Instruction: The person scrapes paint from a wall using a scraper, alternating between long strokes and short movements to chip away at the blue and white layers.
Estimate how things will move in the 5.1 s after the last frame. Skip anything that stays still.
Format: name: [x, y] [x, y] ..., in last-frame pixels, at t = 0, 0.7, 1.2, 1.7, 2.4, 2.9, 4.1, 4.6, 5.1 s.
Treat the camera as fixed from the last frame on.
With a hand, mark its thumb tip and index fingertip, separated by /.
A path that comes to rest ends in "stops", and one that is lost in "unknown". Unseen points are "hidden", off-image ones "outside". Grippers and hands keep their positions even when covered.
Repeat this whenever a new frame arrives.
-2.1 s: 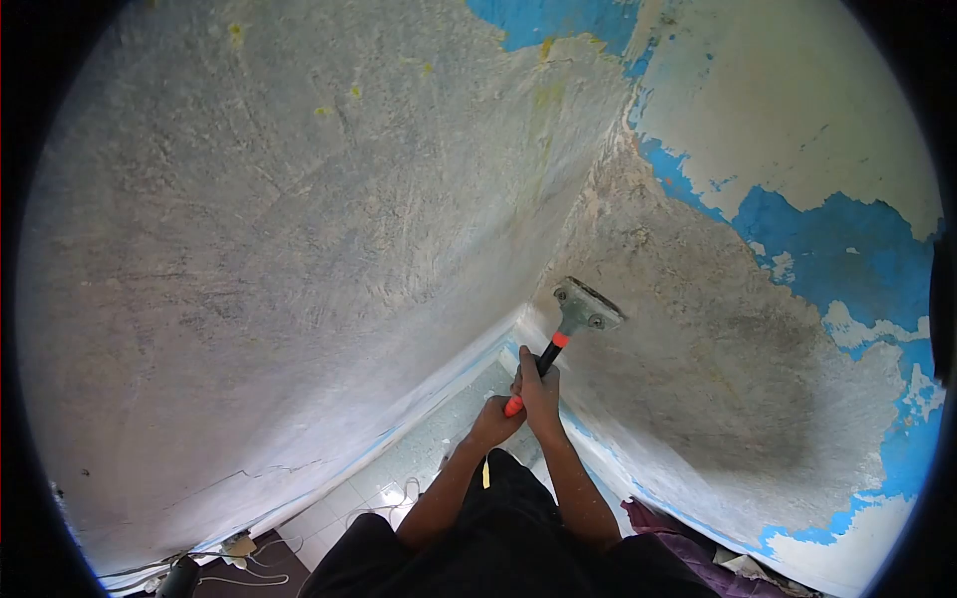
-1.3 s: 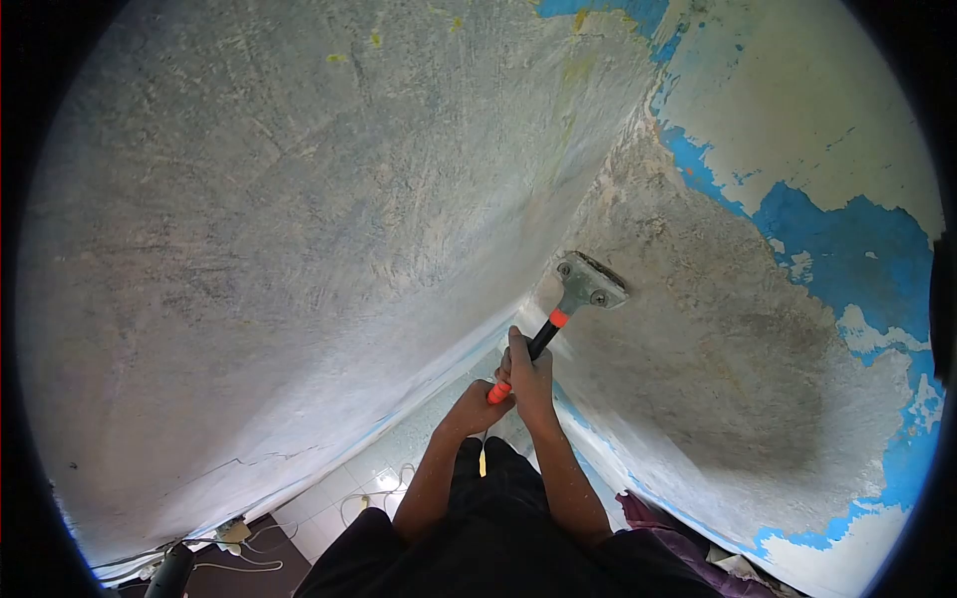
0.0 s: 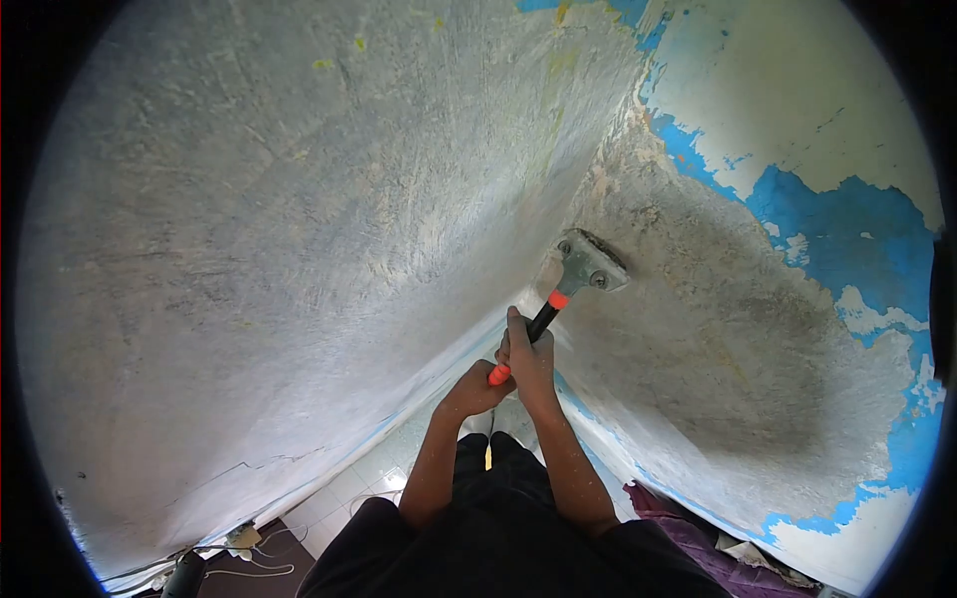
paint scraper with orange and black handle: [558, 300] [605, 305] [617, 295] [618, 296] [624, 273] [623, 265] [625, 259] [624, 267] [621, 270]
left hand: [517, 384]/[501, 391] [518, 404]/[504, 407] [533, 403]/[523, 407] [542, 412]/[532, 414] [553, 409]/[539, 421] [570, 399]/[548, 416] [576, 394]/[555, 405] [572, 394]/[549, 406] [572, 397]/[548, 410]
right hand: [513, 312]/[515, 346] [538, 316]/[548, 364] [547, 311]/[558, 361] [552, 315]/[562, 362] [559, 304]/[556, 354] [559, 296]/[556, 348] stops

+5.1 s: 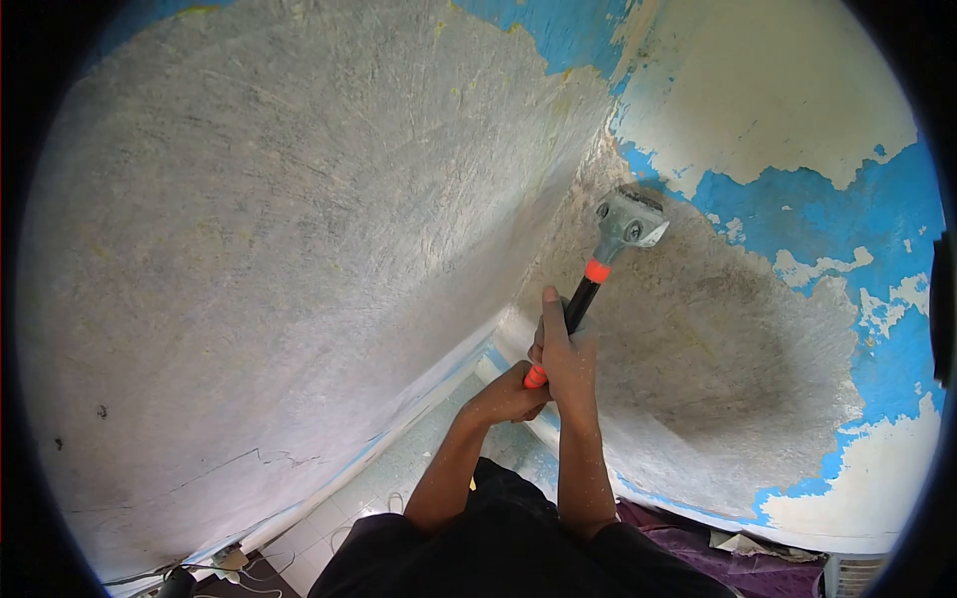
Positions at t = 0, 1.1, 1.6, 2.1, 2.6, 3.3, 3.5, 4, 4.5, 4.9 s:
paint scraper with orange and black handle: [597, 272] [605, 317] [593, 304] [594, 300] [609, 288] [599, 301] [597, 299] [585, 313] [583, 364] [572, 393]
left hand: [560, 389]/[539, 403] [514, 404]/[534, 417] [491, 396]/[507, 416] [489, 389]/[503, 418] [506, 386]/[522, 411] [500, 386]/[508, 420] [498, 388]/[507, 421] [503, 390]/[515, 416] [515, 407]/[522, 438] [513, 424]/[517, 450]
right hand: [550, 290]/[550, 334] [559, 327]/[564, 368] [540, 316]/[549, 357] [538, 313]/[548, 353] [553, 305]/[560, 348] [543, 312]/[552, 352] [543, 315]/[551, 354] [539, 323]/[547, 358] [547, 368]/[553, 395] [543, 394]/[550, 418]

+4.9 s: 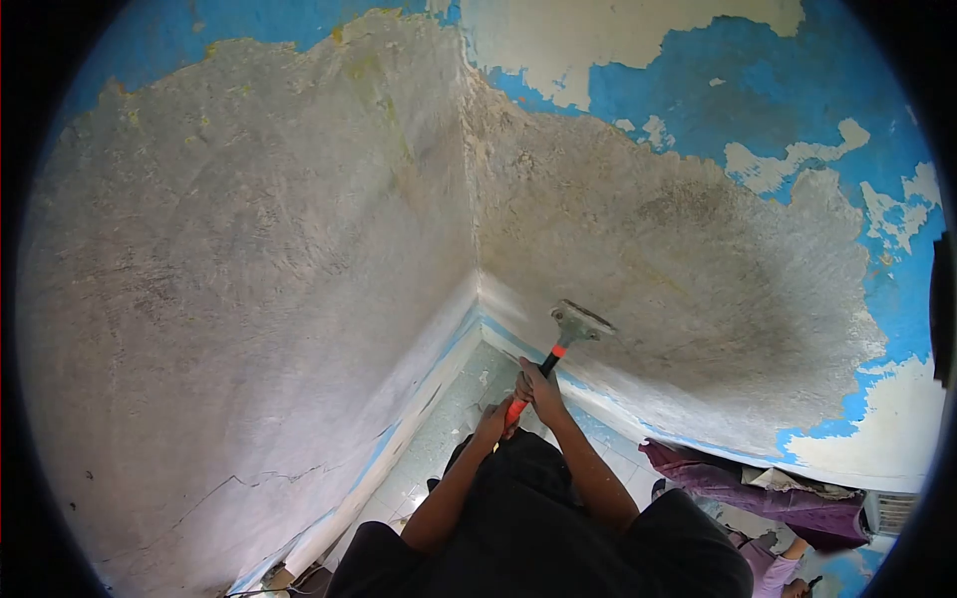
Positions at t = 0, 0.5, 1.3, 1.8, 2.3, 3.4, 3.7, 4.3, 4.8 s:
paint scraper with orange and black handle: [558, 351] [565, 361] [576, 356] [643, 302] [659, 297] [648, 298] [653, 285] [658, 290] [673, 304]
left hand: [506, 394]/[516, 420] [521, 407]/[528, 430] [520, 400]/[525, 431] [537, 441]/[558, 433] [545, 457]/[561, 454] [534, 455]/[555, 450] [532, 441]/[555, 438] [543, 453]/[561, 442] [560, 459]/[575, 451]
right hand: [523, 359]/[536, 383] [534, 371]/[545, 393] [540, 364]/[547, 387] [656, 355]/[585, 376] [678, 350]/[602, 391] [674, 341]/[591, 387] [683, 325]/[595, 376] [690, 333]/[610, 391] [702, 347]/[624, 403]

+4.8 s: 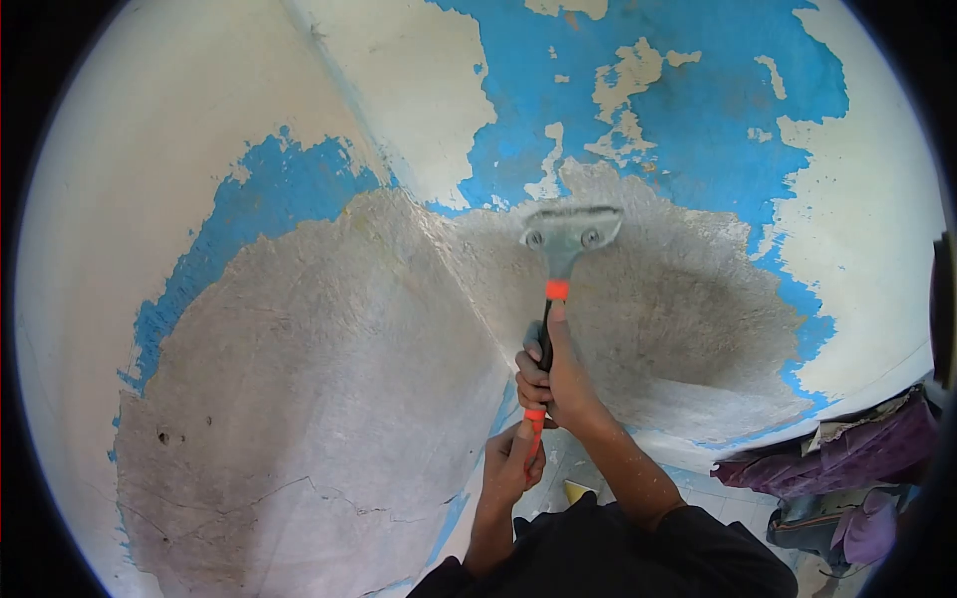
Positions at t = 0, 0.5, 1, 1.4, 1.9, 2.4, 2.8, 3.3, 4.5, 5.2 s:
paint scraper with orange and black handle: [556, 290] [558, 301] [551, 295] [533, 299] [538, 302] [537, 286] [541, 309] [550, 309] [519, 282] [519, 301]
left hand: [525, 421]/[552, 427] [528, 426]/[558, 433] [528, 422]/[563, 429] [518, 424]/[554, 431] [524, 415]/[559, 430] [525, 409]/[558, 432] [526, 423]/[555, 449] [531, 422]/[557, 450] [497, 416]/[523, 419] [497, 418]/[521, 424]
right hand: [562, 302]/[538, 358] [562, 309]/[541, 364] [557, 300]/[541, 356] [537, 313]/[525, 364] [539, 312]/[530, 363] [539, 301]/[531, 351] [543, 317]/[534, 366] [550, 319]/[539, 367] [517, 290]/[511, 342] [514, 309]/[509, 355]

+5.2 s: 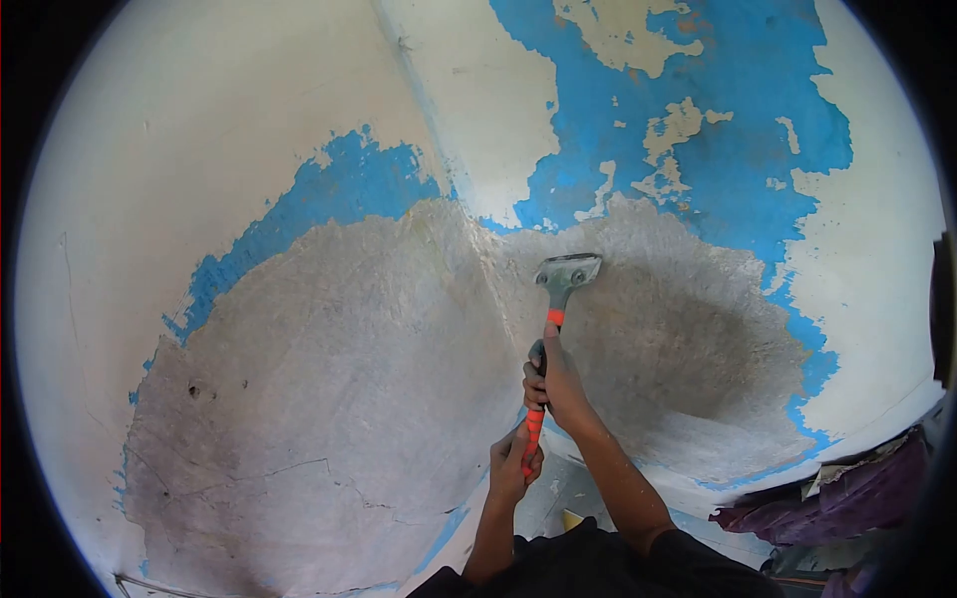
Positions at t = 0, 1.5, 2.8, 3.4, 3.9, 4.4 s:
paint scraper with orange and black handle: [555, 317] [552, 297] [530, 315] [525, 292] [521, 291] [532, 280]
left hand: [520, 424]/[541, 434] [511, 411]/[532, 431] [486, 401]/[499, 424] [472, 383]/[488, 403] [464, 373]/[479, 387] [469, 367]/[484, 377]
right hand: [552, 322]/[540, 365] [551, 303]/[533, 350] [525, 313]/[508, 355] [522, 291]/[499, 335] [482, 299]/[496, 328] [489, 287]/[504, 323]

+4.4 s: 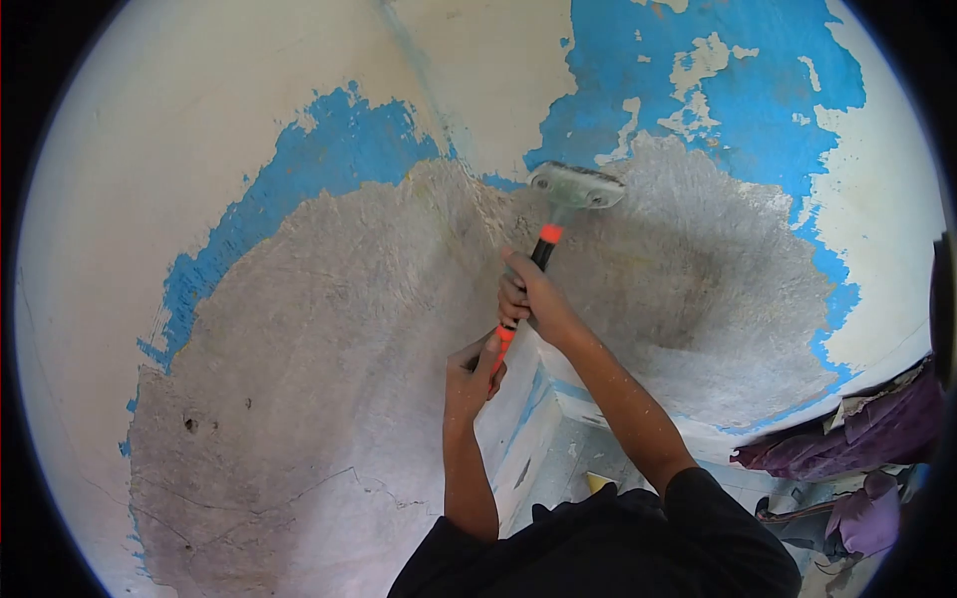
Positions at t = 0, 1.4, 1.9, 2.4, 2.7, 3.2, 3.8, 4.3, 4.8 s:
paint scraper with orange and black handle: [550, 235] [546, 261] [549, 261] [547, 255] [543, 271] [541, 274] [542, 249] [544, 243] [549, 244]
left hand: [493, 339]/[508, 347] [503, 356]/[520, 370] [500, 359]/[516, 364] [501, 354]/[518, 361] [506, 366]/[525, 377] [504, 367]/[522, 382] [497, 349]/[517, 364] [491, 343]/[510, 360] [492, 341]/[511, 358]
right hand: [509, 247]/[529, 284] [510, 279]/[530, 308] [509, 276]/[528, 308] [505, 271]/[525, 302] unknown

